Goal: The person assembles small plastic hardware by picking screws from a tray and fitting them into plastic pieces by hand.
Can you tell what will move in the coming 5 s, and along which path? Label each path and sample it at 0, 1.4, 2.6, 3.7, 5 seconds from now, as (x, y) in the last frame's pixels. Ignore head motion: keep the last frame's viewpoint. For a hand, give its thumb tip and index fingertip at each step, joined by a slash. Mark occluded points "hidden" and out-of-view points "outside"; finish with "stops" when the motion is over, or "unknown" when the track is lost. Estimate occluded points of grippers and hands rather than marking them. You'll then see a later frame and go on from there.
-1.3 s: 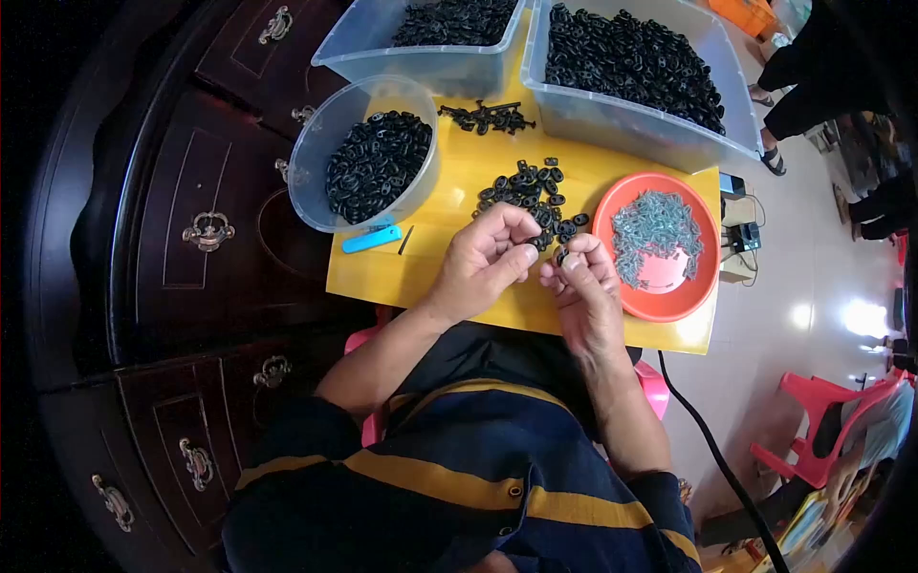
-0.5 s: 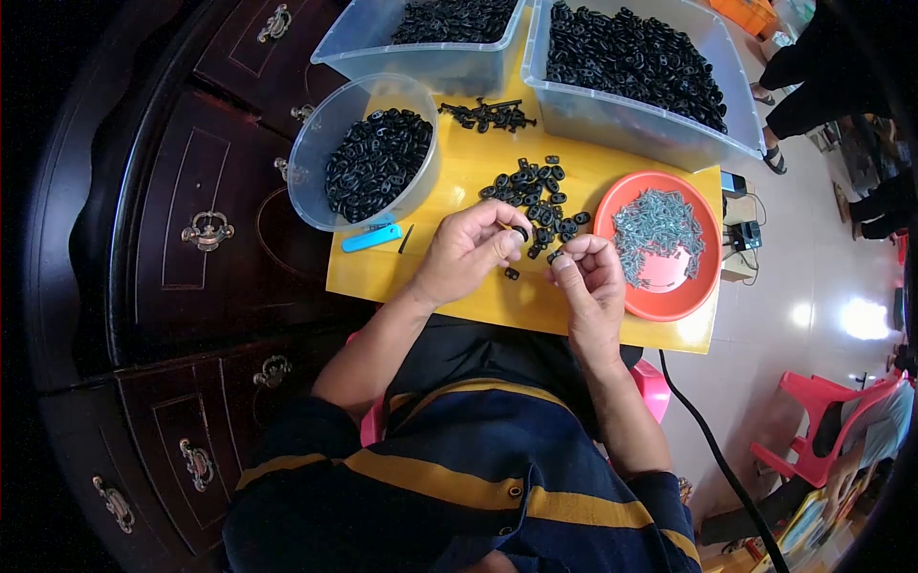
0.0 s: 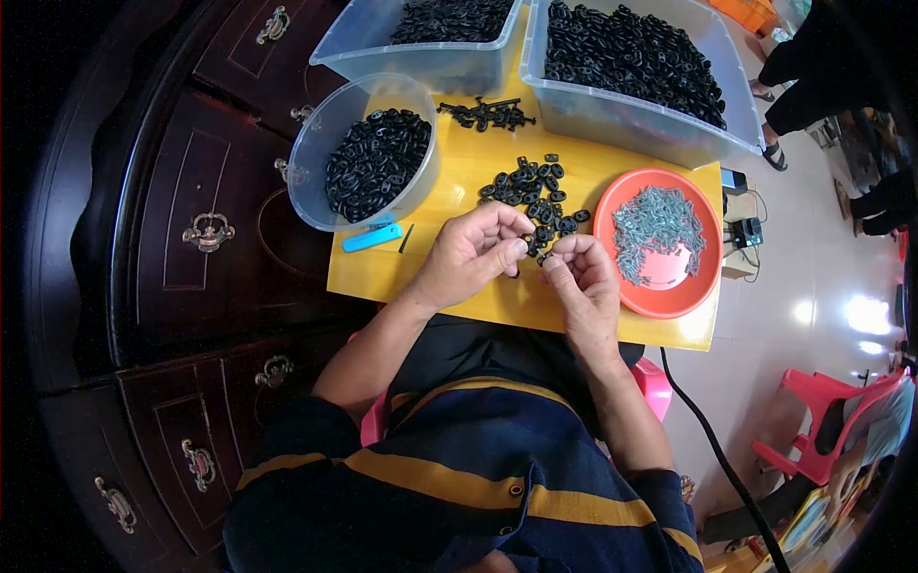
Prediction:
black oval plastic piece: (526, 242) (539, 251) (539, 256) (540, 256) (503, 210)
left hand: (522, 246)/(529, 229) (530, 254)/(540, 244) (540, 270)/(546, 239) (542, 266)/(545, 245) (496, 209)/(510, 190)
right hand: (550, 261)/(558, 250) (547, 262)/(553, 246) (560, 251)/(550, 252) (558, 253)/(546, 261) (499, 303)/(496, 301)

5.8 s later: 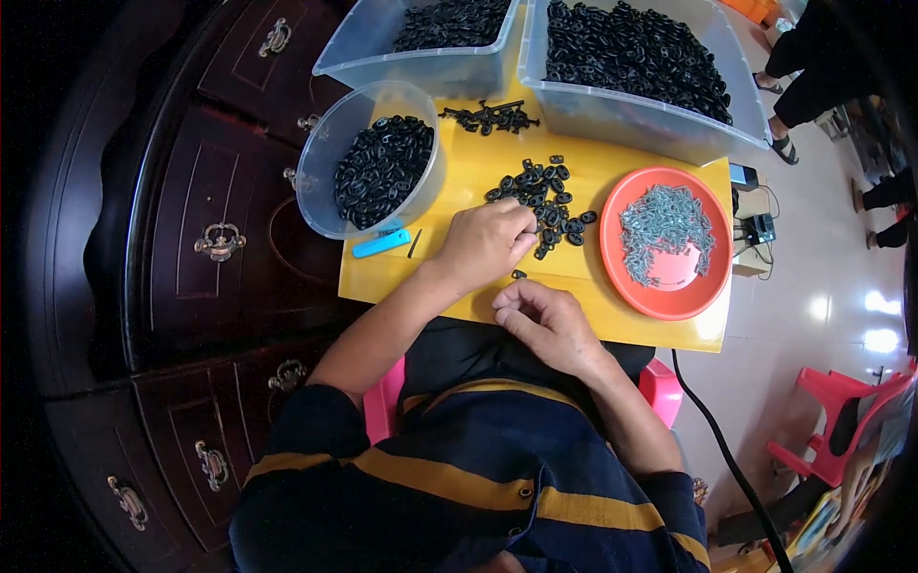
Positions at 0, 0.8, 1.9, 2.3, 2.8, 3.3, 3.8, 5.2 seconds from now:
small black plastic insert: hidden hidden hidden hidden (521, 284) (542, 267) (541, 267) (589, 245)
left hand: (532, 239)/(527, 229) (532, 268)/(533, 261) (676, 285)/(675, 279) (684, 277)/(689, 271) (553, 233)/(555, 229) (527, 263)/(531, 254) (528, 259)/(530, 247) (518, 279)/(525, 260)
right hand: (504, 315)/(505, 309) (549, 261)/(539, 262) (497, 315)/(486, 306) (491, 314)/(488, 305) (524, 284)/(516, 278) (550, 266)/(544, 258) (548, 267)/(544, 258) (593, 249)/(594, 236)

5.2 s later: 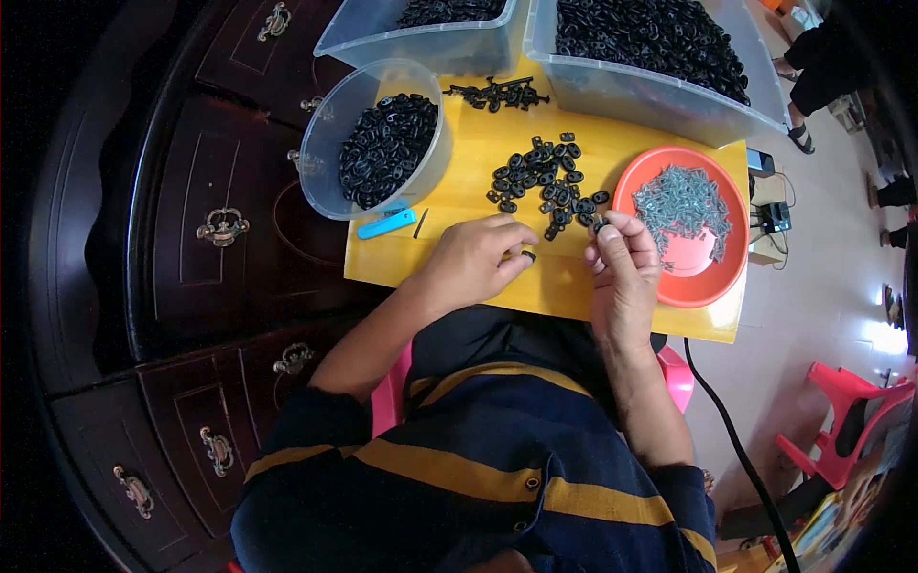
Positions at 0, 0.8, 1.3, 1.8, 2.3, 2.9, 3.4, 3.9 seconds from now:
small black plastic insert: (600, 226) (553, 255) (571, 246) (575, 246) (583, 239) (581, 240) stops
black oval plastic piece: hidden hidden (564, 212) (566, 224) (542, 217) (548, 212) (537, 205) (531, 204)
left hand: (526, 261)/(533, 241) (579, 229)/(583, 216) (561, 213)/(570, 209) (560, 233)/(576, 214) (541, 226)/(549, 207) (541, 215)/(548, 198) (535, 214)/(548, 199) (526, 201)/(544, 191)
right hand: (604, 230)/(605, 217) (558, 261)/(558, 247) (579, 246)/(579, 232) (585, 245)/(584, 233) (591, 239)/(591, 227) (589, 239)/(589, 228) (586, 240)/(586, 228) (584, 241)/(581, 229)

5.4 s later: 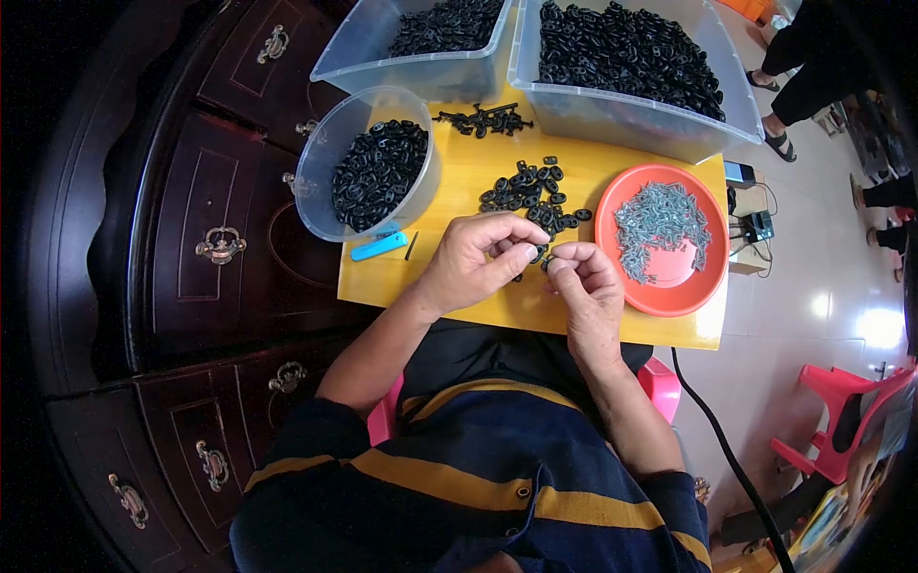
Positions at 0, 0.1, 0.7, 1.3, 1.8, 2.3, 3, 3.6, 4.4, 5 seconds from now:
left hand: (529, 253)/(541, 241) (531, 253)/(543, 243) (539, 250)/(548, 247) (539, 250)/(546, 244) (534, 248)/(544, 247) (533, 250)/(545, 249) (544, 273)/(548, 243) stops

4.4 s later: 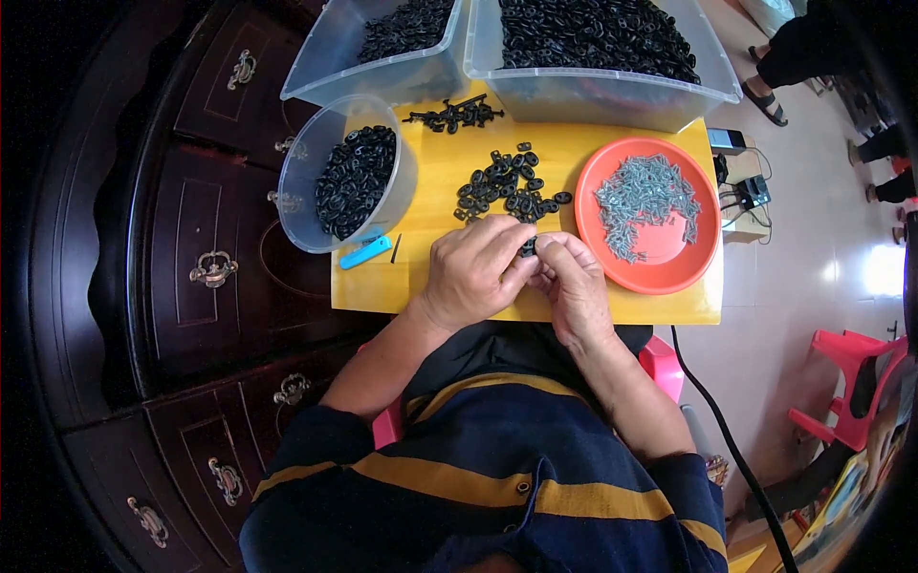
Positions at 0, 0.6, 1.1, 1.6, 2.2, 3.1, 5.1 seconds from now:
left hand: (528, 258)/(531, 228) (526, 258)/(530, 228) (526, 256)/(530, 228) (527, 258)/(531, 233) (534, 257)/(537, 233) (459, 186)/(467, 173) (503, 252)/(505, 249)
right hand: (546, 242)/(536, 243) (544, 240)/(535, 247) (544, 240)/(535, 244) (543, 244)/(534, 247) (549, 241)/(540, 246) (521, 257)/(515, 258) (526, 246)/(512, 257)

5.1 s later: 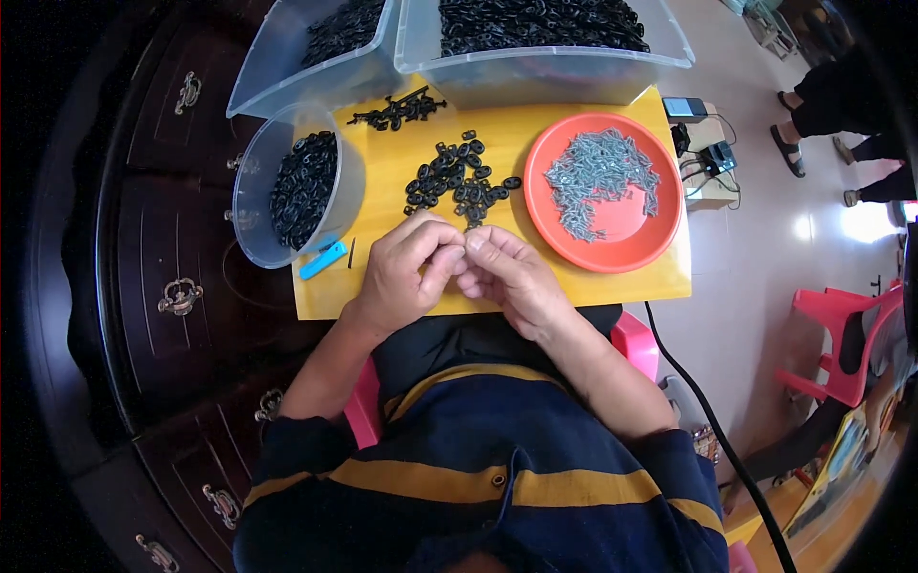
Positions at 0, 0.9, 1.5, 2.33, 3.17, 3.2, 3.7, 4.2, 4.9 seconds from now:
small silver screw: hidden hidden hidden (526, 180) (468, 230) (467, 230) (468, 233) (468, 234) hidden
left hand: (454, 246)/(455, 242) (603, 215)/(611, 203) (604, 206)/(605, 198) (515, 185)/(524, 172) (457, 230)/(460, 196) (457, 230)/(459, 196) (456, 235)/(459, 203) (454, 240)/(460, 210) unknown
right hand: (477, 237)/(464, 249) (435, 314)/(435, 310) (440, 307)/(437, 301) (467, 257)/(463, 252) (490, 234)/(491, 221) (489, 234)/(491, 222) (484, 240)/(486, 228) stops

